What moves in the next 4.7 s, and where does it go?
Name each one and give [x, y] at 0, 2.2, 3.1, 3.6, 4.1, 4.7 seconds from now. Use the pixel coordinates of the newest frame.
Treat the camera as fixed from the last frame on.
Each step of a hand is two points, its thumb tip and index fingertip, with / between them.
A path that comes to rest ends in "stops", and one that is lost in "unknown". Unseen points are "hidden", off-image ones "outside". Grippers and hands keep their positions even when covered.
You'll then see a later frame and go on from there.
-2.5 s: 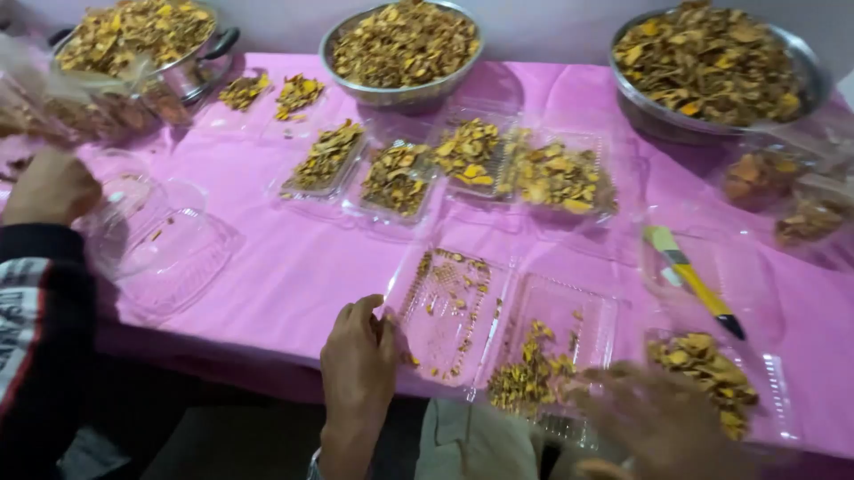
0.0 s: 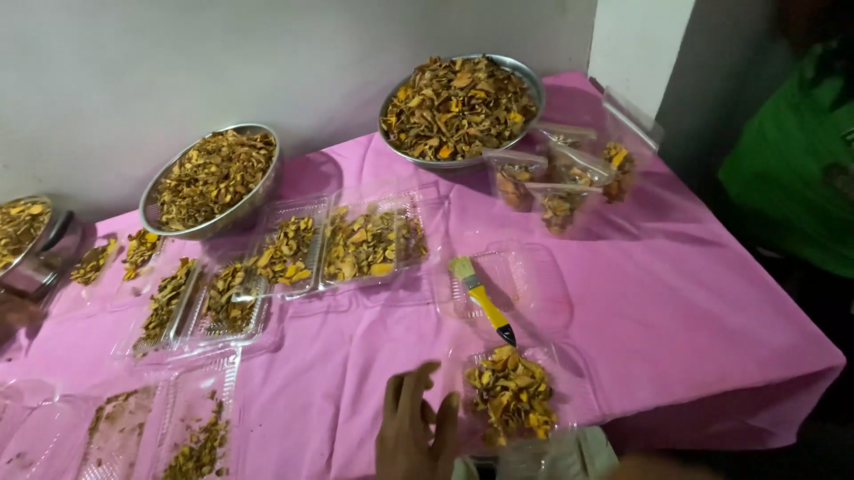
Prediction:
open clear clamshell with crumbs: [153, 429] [151, 442] [134, 428] stops
clear plastic tray of small dried slices: [287, 249] [287, 249] [287, 249] [292, 241] [273, 403] [296, 387]
clear plastic tray of large dried slices: [363, 245] [363, 245] [361, 237] [369, 232] [378, 376] [401, 376]
left hand: [458, 398]/[441, 368] [245, 447]/[235, 433] [232, 266]/[240, 278] [245, 261]/[251, 269] [223, 429]/[225, 433] [249, 417]/[248, 425]
right hand: [624, 458]/[616, 441] [486, 249]/[462, 231] [386, 215]/[412, 206] [393, 224]/[405, 188] [404, 372]/[405, 303] [465, 297]/[469, 280]

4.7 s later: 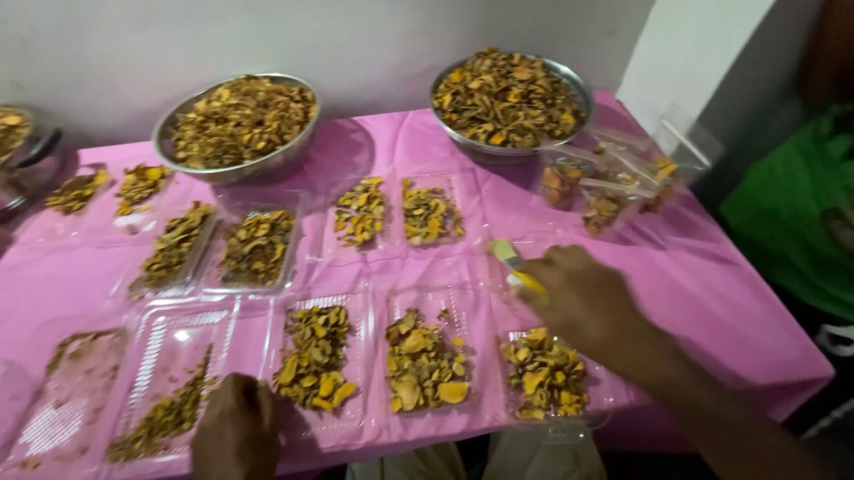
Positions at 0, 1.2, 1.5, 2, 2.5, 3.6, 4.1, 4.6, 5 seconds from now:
yellow-handled paintbrush: [528, 280] [571, 330] [480, 385] [464, 381] [484, 386] [537, 392] [480, 403] [518, 376] [594, 389]
round dried slice: hidden [413, 332] [411, 329] [408, 325] [412, 337] [545, 261] stops
small dried slice: hidden hidden hidden hidden hidden hidden [427, 331] [446, 326] [507, 281]
left hand: [263, 385]/[257, 394] [407, 339]/[415, 329] [412, 330]/[414, 341] [408, 344]/[406, 335] [407, 350]/[412, 332] [445, 367]/[443, 339] [423, 344]/[425, 344] [434, 345]/[442, 342] [456, 266]/[457, 272]
right hand: [520, 286]/[518, 272] [581, 366]/[546, 331] [479, 371]/[475, 413] [467, 409]/[463, 377] [492, 397]/[480, 371] [539, 397]/[536, 394] [481, 409]/[469, 421] [565, 387]/[559, 351] [607, 419]/[590, 379]

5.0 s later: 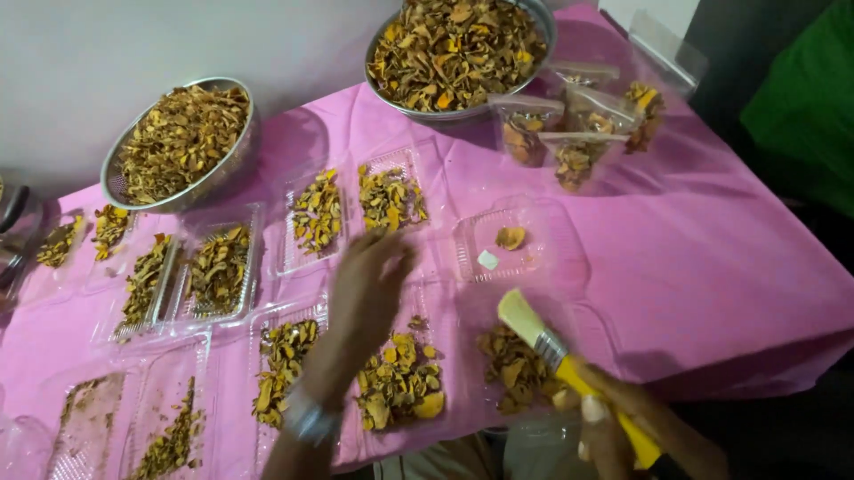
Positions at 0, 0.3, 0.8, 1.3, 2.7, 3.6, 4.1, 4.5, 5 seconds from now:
yellow-handled paintbrush: [576, 376] [500, 397] [444, 395] [425, 401] [502, 267] [447, 423] [490, 412] [453, 431] [427, 440]
small dried slice: [456, 277] [493, 241] [493, 241] [493, 241] hidden hidden hidden hidden hidden
dried slice: hidden hidden [373, 341] [371, 335] hidden [482, 257] stops
oblong yellow dried slice: hidden hidden hidden hidden hidden hidden [133, 397] [285, 395] [348, 381]
left hand: [409, 263]/[414, 269] [380, 344]/[373, 327] [359, 355]/[371, 340] [371, 339]/[371, 345] outside [350, 403]/[350, 404] [131, 422]/[129, 403] [257, 397]/[270, 398] [342, 392]/[339, 391]
right hand: [589, 411]/[572, 365] [514, 422]/[494, 393] [465, 425]/[438, 386] [445, 439]/[420, 402] [509, 288]/[485, 263] [478, 457]/[460, 427] outside/[495, 411] [481, 476]/[456, 431] [457, 421]/[455, 438]

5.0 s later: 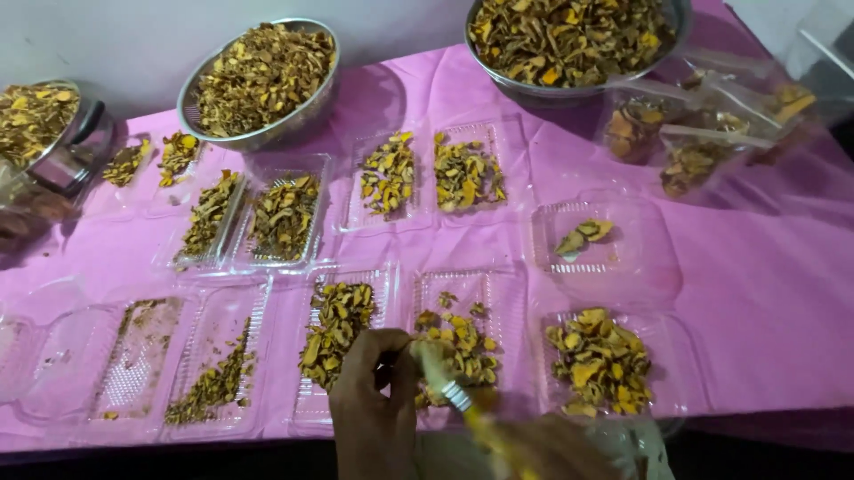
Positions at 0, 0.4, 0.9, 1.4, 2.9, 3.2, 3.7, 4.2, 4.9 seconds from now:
yellow-handled paintbrush: [474, 416] [547, 392] [643, 398] [532, 406] [547, 401] [538, 402] [503, 413] [653, 385] [492, 421]
oblong yellow dried slice: [416, 344] [450, 326] [579, 258] [579, 258] [579, 258] [579, 258] [579, 258] [579, 258] hidden
dried slice: hidden hidden hidden hidden hidden hidden [438, 342] [575, 233] hidden
left hand: [412, 353]/[409, 352] [445, 328]/[448, 325] [476, 308]/[481, 303] [433, 379]/[442, 347] [456, 379]/[450, 364] [442, 370]/[445, 348] [432, 356]/[433, 337] [549, 226]/[567, 234] [424, 359]/[427, 350]
right hand: [510, 403]/[500, 419] [571, 384]/[557, 404] [668, 414]/[639, 414] [561, 432]/[539, 398] outside/[547, 395] [573, 456]/[547, 398] [533, 443]/[516, 406] [692, 415]/[646, 399] [520, 433]/[502, 415]

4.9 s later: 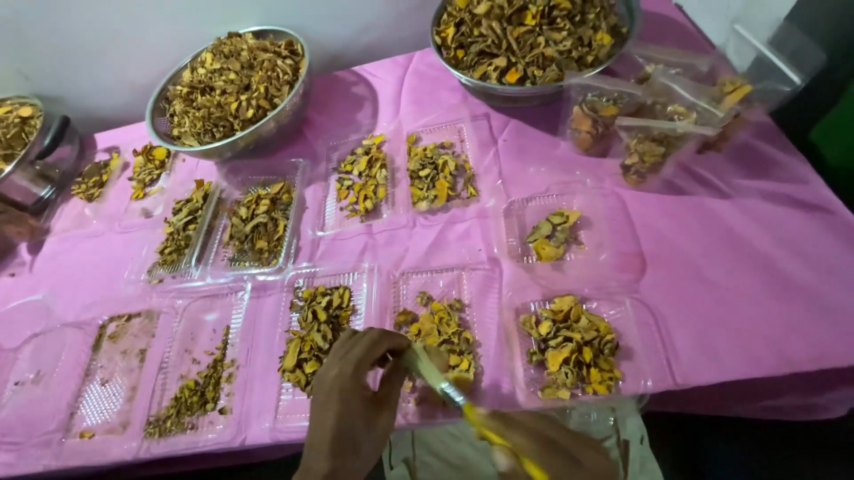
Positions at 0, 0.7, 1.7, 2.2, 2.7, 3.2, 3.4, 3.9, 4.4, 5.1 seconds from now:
yellow-handled paintbrush: [474, 416] [596, 366] [497, 403] [488, 405] [633, 361] [585, 379] [538, 392] [546, 395] [644, 366] [507, 399]
dried slice: hidden hidden [422, 352] [419, 333] [533, 237] hidden hidden hidden hidden hidden
left hand: [404, 358]/[406, 349] [451, 292]/[453, 290] [431, 370]/[431, 346] [424, 335]/[417, 338] [515, 233]/[522, 241] [426, 386]/[426, 370] [424, 385]/[427, 354] [456, 312]/[452, 317] [436, 345]/[445, 311] [421, 342]/[413, 344]
right hand: [500, 425]/[484, 410] [614, 406]/[595, 358] [539, 413]/[514, 406] [511, 437]/[494, 395] [652, 381]/[624, 377] [606, 398]/[577, 395] [566, 439]/[542, 396] [572, 421]/[551, 401] [683, 398]/[657, 363] [534, 455]/[506, 398]

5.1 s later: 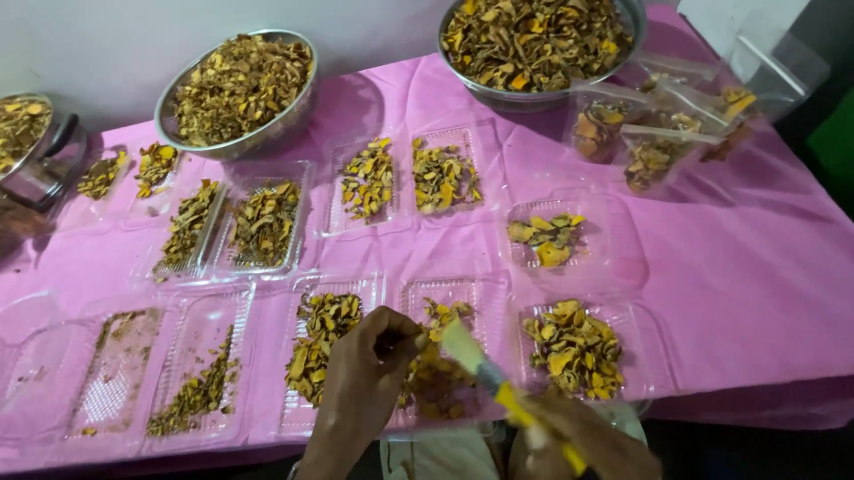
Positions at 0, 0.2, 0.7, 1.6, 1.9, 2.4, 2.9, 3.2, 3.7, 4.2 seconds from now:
yellow-handled paintbrush: [510, 399] [516, 399] [593, 380] [538, 385] [512, 390] [625, 379] [562, 382] [502, 402] [639, 388] hidden
dried slice: [427, 337] [435, 342] [501, 276] hidden hidden hidden hidden hidden hidden hidden
dried slice: hidden hidden hidden hidden [435, 323] [547, 229] hidden hidden hidden hidden
dried slice: hidden hidden hidden hidden hidden hidden hidden [443, 330] [541, 229] hidden
left hand: [424, 342]/[417, 343] [428, 340]/[423, 343] [494, 260]/[497, 273] [434, 333]/[439, 324] [425, 325]/[430, 328] [521, 243]/[525, 244] [423, 360]/[432, 333] [432, 336]/[430, 331] [522, 227]/[529, 234] [420, 332]/[429, 317]
right hand: [537, 455]/[509, 398] [531, 417]/[501, 401] [606, 393]/[578, 403] [570, 439]/[552, 384] [533, 441]/[510, 386] [655, 393]/[615, 394] [603, 450]/[584, 383] [536, 448]/[505, 391] [670, 422]/[647, 387] unknown

